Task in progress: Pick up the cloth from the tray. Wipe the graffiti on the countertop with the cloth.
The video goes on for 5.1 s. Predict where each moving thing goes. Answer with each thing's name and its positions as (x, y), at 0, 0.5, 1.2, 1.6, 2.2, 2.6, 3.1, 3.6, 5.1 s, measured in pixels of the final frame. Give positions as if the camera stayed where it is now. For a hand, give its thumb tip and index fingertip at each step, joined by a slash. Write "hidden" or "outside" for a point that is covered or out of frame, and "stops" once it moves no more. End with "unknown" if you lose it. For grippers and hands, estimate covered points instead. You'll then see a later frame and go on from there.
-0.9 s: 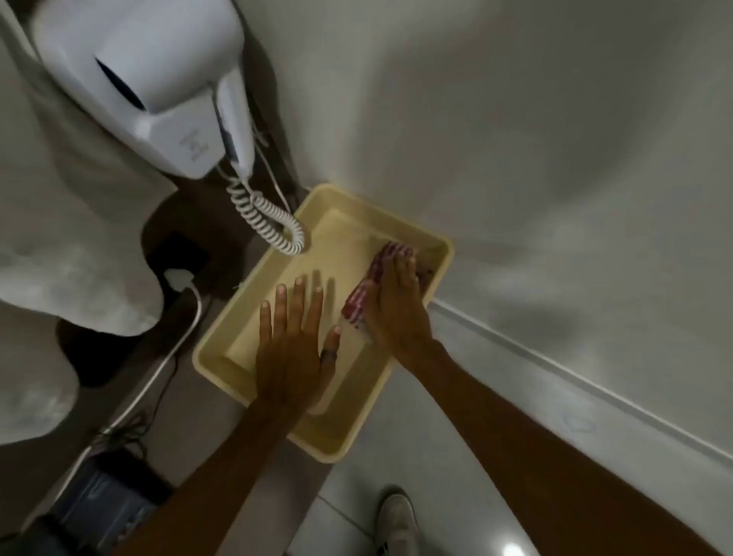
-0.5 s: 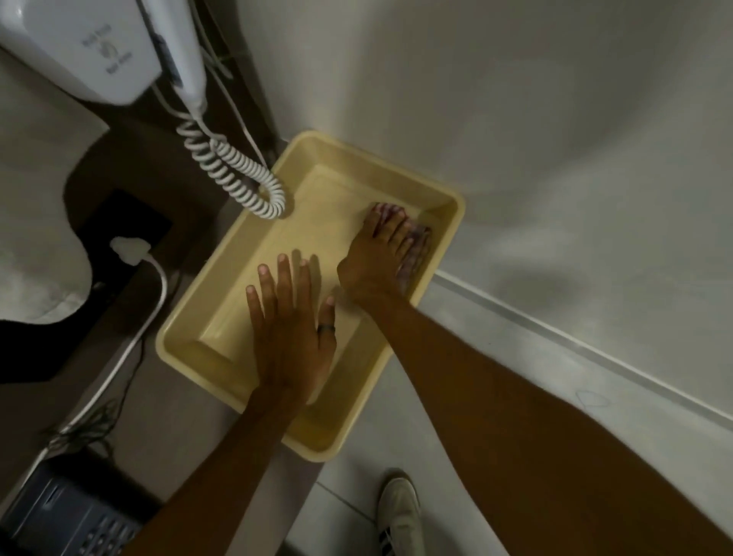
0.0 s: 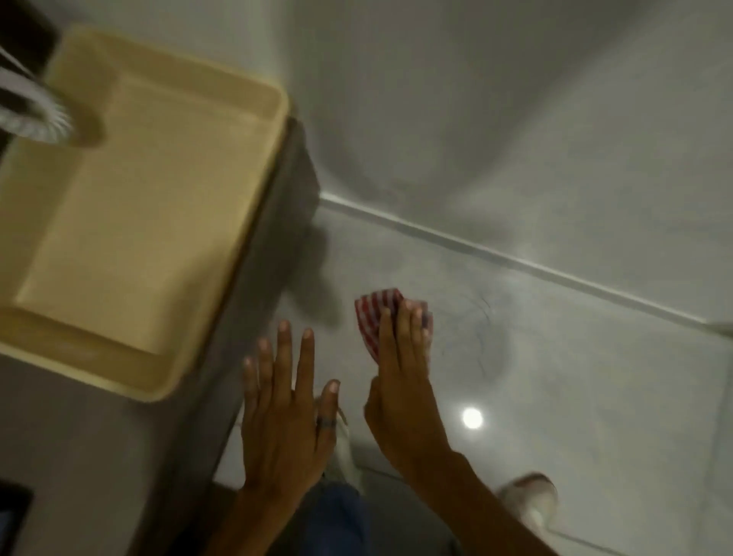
red and white checked cloth: (393, 323) (504, 398) (509, 378) (492, 350) (494, 321) (499, 307) (487, 317) (441, 358) (459, 291)
left hand: (333, 379)/(301, 331) (415, 372)/(403, 339) (405, 350)/(398, 323) stops
right hand: (375, 365)/(396, 309) (495, 426)/(503, 384) (487, 384)/(501, 362) (474, 358)/(485, 335) (478, 329)/(489, 306) (485, 311)/(498, 289) (467, 322)/(478, 299) (437, 375)/(433, 351) (442, 296)/(454, 275)

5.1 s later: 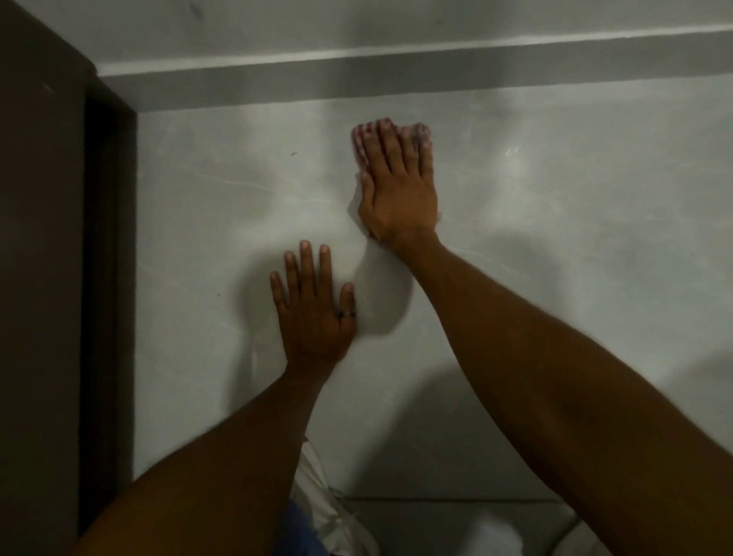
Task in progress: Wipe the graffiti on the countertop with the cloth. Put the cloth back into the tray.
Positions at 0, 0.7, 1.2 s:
red and white checked cloth: (392, 148) (430, 351) hidden
left hand: (343, 284)/(315, 248) (353, 287)/(331, 280) unknown
right hand: (365, 168)/(373, 123) (412, 354)/(411, 301) unknown

